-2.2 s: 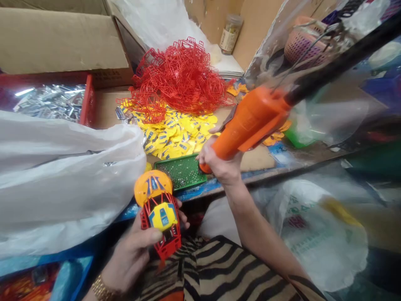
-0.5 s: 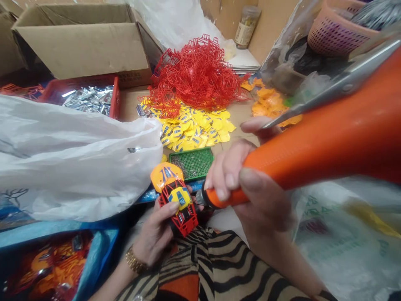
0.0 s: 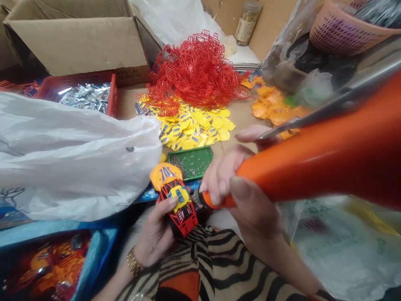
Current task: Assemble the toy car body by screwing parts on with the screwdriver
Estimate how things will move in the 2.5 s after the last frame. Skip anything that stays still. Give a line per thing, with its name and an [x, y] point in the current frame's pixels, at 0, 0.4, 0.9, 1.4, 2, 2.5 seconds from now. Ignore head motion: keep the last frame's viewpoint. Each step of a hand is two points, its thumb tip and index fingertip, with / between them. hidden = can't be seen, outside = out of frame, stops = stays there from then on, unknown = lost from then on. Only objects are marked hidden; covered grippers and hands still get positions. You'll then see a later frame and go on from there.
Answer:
orange electric screwdriver: [329, 129] [330, 118] [331, 108] [289, 108] [271, 116] [271, 118]
orange, red and black toy car body: [175, 198] [176, 199] [171, 200] [165, 197] stops
left hand: [181, 201]/[181, 187] [182, 200]/[185, 190] [169, 200]/[183, 190] [164, 200]/[175, 186] stops

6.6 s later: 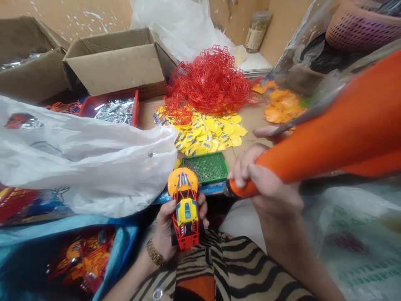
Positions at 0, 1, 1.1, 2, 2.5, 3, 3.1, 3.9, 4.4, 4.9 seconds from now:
orange electric screwdriver: hidden [304, 78] [311, 61] [267, 19] stops
orange, red and black toy car body: [185, 208] [188, 216] [179, 214] [136, 211] [109, 209] [114, 200] [121, 195] [163, 182] [168, 182] [171, 184]
chrome side trim piece: hidden hidden hidden hidden hidden [123, 151] [127, 154] [174, 182] [178, 181] [184, 183]
left hand: [176, 200]/[198, 195] [182, 207]/[194, 196] [173, 208]/[186, 188] unknown
right hand: [245, 163]/[257, 150] [247, 122]/[260, 114] [257, 110]/[268, 105] [148, 170]/[142, 171] [128, 156]/[124, 158] [119, 154]/[120, 156] [123, 159]/[125, 155] [183, 188]/[175, 182] [188, 189]/[179, 183] [191, 189]/[183, 185]

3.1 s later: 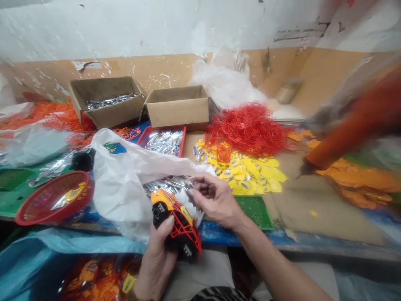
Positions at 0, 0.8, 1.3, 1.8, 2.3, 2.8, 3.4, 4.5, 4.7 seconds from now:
orange, red and black toy car body: [176, 224] [218, 221] [220, 222] [223, 224] [222, 222] [223, 224] [225, 221] [240, 232] [242, 230]
chrome side trim piece: [190, 186] [231, 224] [232, 224] [236, 227] [235, 225] [235, 226] [237, 224] [243, 236] [247, 236]
left hand: [177, 216]/[175, 206] [220, 214]/[210, 199] [222, 213]/[211, 202] [232, 222]/[214, 203] [234, 226]/[210, 200] [233, 225]/[214, 205] [236, 218]/[222, 207] [243, 235]/[237, 211] [249, 236]/[240, 212]
right hand: [188, 191]/[186, 186] [240, 234]/[232, 225] [243, 236]/[234, 227] [244, 236]/[235, 228] [252, 239]/[241, 233] [250, 238]/[242, 237] [249, 237]/[243, 235] [245, 246]/[246, 216] [246, 247]/[245, 212]

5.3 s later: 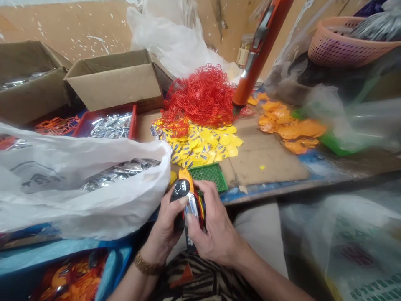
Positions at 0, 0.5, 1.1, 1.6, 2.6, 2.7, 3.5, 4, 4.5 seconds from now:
orange, red and black toy car body: [189, 205] [191, 207] [193, 207] [193, 202] [194, 211] [194, 212] [197, 208] [201, 204] [205, 206]
chrome side trim piece: [191, 207] [195, 207] [197, 210] [200, 209] [198, 219] [199, 221] [202, 218] [203, 215] [206, 217]
left hand: [188, 194]/[191, 190] [191, 195]/[195, 190] [192, 206]/[191, 186] [198, 206]/[189, 174] [198, 210]/[195, 175] [199, 211]/[196, 176] [205, 214]/[198, 173] [206, 210]/[207, 202] [206, 216]/[216, 198]
right hand: [191, 215]/[192, 182] [193, 214]/[197, 183] [196, 219]/[201, 185] [198, 218]/[202, 183] [198, 219]/[198, 177] [198, 221]/[198, 177] [199, 216]/[204, 177] [203, 215]/[209, 176] [204, 220]/[212, 185]

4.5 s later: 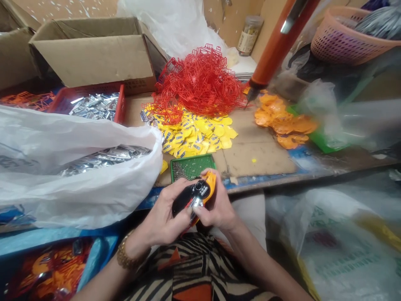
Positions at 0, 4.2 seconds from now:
orange electric screwdriver: [283, 38] [275, 112]
orange, red and black toy car body: [195, 196] [168, 207]
chrome side trim piece: [195, 207] [169, 210]
left hand: [196, 206]/[207, 189] [169, 198]/[166, 181]
right hand: [193, 210]/[203, 176] [216, 142]/[221, 146]

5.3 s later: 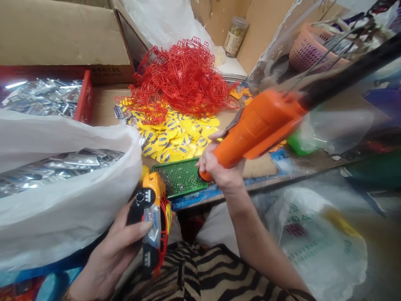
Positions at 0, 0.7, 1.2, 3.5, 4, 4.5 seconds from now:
orange electric screwdriver: [254, 132] [260, 131] [282, 125] hidden hidden hidden
orange, red and black toy car body: [151, 224] [158, 225] [162, 226] [172, 224] [171, 225] [172, 234]
chrome side trim piece: [152, 226] [160, 228] [166, 226] [182, 227] [181, 227] [179, 241]
left hand: [153, 215]/[151, 191] [162, 220]/[164, 197] [170, 220]/[168, 201] [181, 223]/[171, 203] [182, 223]/[169, 203] unknown
right hand: [202, 153]/[211, 141] [207, 152]/[221, 128] [217, 150]/[231, 146] unknown

